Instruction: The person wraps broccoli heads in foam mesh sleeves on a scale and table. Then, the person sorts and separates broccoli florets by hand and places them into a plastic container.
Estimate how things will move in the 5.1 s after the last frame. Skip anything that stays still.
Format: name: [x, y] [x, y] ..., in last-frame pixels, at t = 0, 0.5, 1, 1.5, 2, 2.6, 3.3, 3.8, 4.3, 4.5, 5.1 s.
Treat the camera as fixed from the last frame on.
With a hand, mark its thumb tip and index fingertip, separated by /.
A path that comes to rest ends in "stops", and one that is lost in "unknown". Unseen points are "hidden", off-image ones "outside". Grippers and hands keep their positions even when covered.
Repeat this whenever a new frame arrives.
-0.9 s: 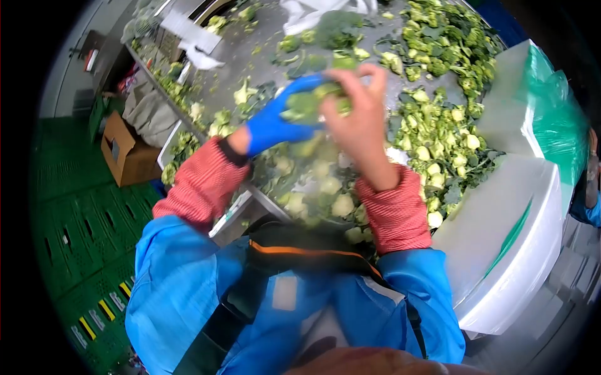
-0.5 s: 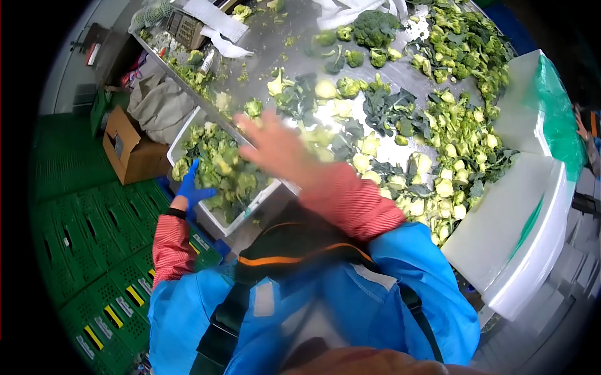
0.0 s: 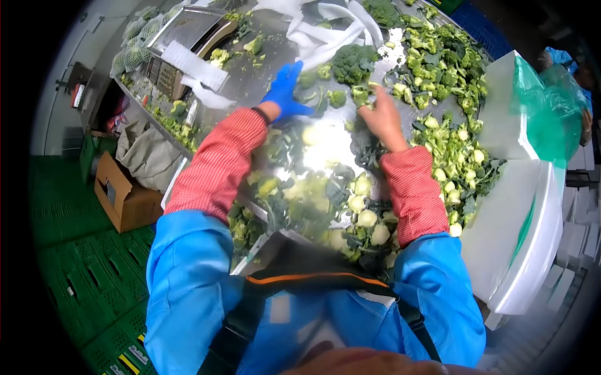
bunch of small broccoli florets: [333, 94] [330, 96] [202, 213] hidden hidden hidden hidden hidden hidden hidden hidden
small handful of green broccoli florets: hidden hidden hidden hidden [326, 168] [281, 160] [298, 186] [186, 210] hidden hidden hidden
pale green broccoli pieces: hidden hidden hidden hidden hidden [359, 195] [325, 222] [264, 242] hidden hidden hidden
left hand: [309, 109]/[301, 63] [324, 112]/[326, 83] [196, 230]/[183, 201] [308, 217]/[316, 172] [312, 163]/[324, 153] [285, 173]/[289, 146] [295, 188]/[303, 176] [188, 211]/[190, 197] [194, 197]/[186, 185] [235, 173]/[222, 150] [371, 136]/[377, 126]
right hand: [362, 105]/[372, 85] [333, 106]/[336, 89] [226, 233]/[213, 198] [318, 235]/[323, 211] [403, 233]/[409, 226] [359, 199]/[364, 192] [322, 235]/[324, 228] [263, 250]/[264, 231] [295, 232]/[299, 219] [360, 204]/[366, 196] [424, 102]/[432, 93]

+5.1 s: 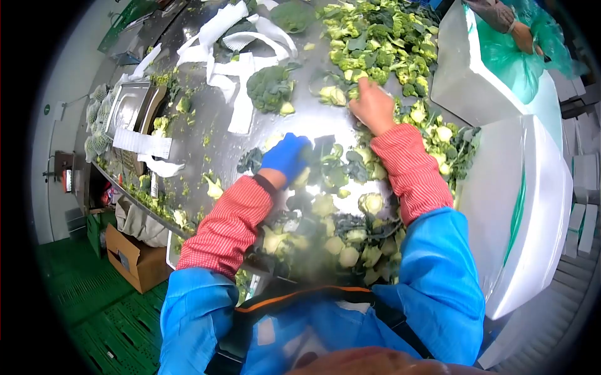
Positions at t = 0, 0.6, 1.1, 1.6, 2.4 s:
large bunch of leafy broccoli florets: [362, 73] [356, 74] [307, 143] [234, 262] [234, 262]
left hand: [304, 160]/[308, 146] [349, 85]/[352, 53] [281, 186]/[266, 132] [204, 293]/[188, 279] [186, 259]/[183, 250]
right hand: [357, 98]/[363, 84] [358, 81]/[369, 58] [285, 185]/[286, 132] [205, 293]/[190, 274] [261, 299]/[261, 290]

